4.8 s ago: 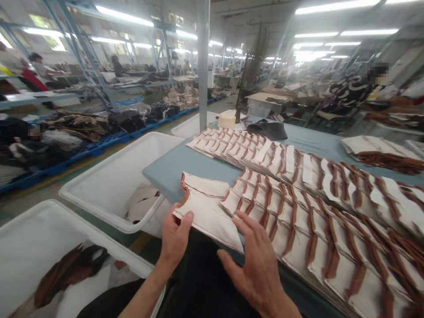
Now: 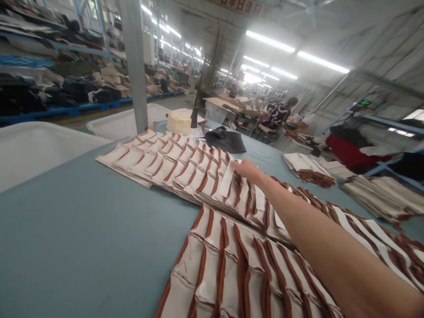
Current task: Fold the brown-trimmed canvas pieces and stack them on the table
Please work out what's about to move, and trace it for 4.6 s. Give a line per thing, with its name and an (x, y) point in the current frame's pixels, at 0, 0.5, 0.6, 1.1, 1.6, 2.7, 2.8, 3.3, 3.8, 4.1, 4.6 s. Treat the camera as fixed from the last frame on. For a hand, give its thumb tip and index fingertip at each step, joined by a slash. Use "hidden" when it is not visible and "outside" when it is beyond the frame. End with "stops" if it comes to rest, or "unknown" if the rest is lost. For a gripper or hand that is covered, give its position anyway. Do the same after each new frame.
white strip: (227, 178) (227, 167) (235, 172) hidden hidden hidden hidden hidden hidden hidden hidden
right hand: (232, 163)/(236, 167) (228, 169)/(234, 172) (237, 179)/(244, 181) unknown

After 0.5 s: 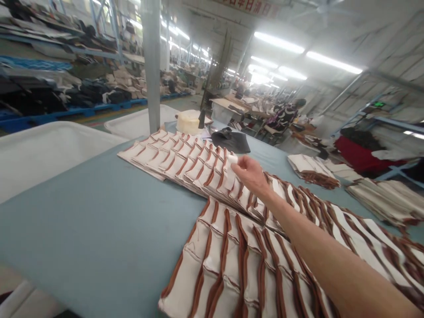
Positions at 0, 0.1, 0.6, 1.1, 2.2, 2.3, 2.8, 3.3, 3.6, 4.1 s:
white strip: (231, 164) (241, 170) hidden hidden hidden hidden hidden hidden hidden hidden
right hand: (232, 165)/(238, 168) (240, 173)/(246, 175) unknown

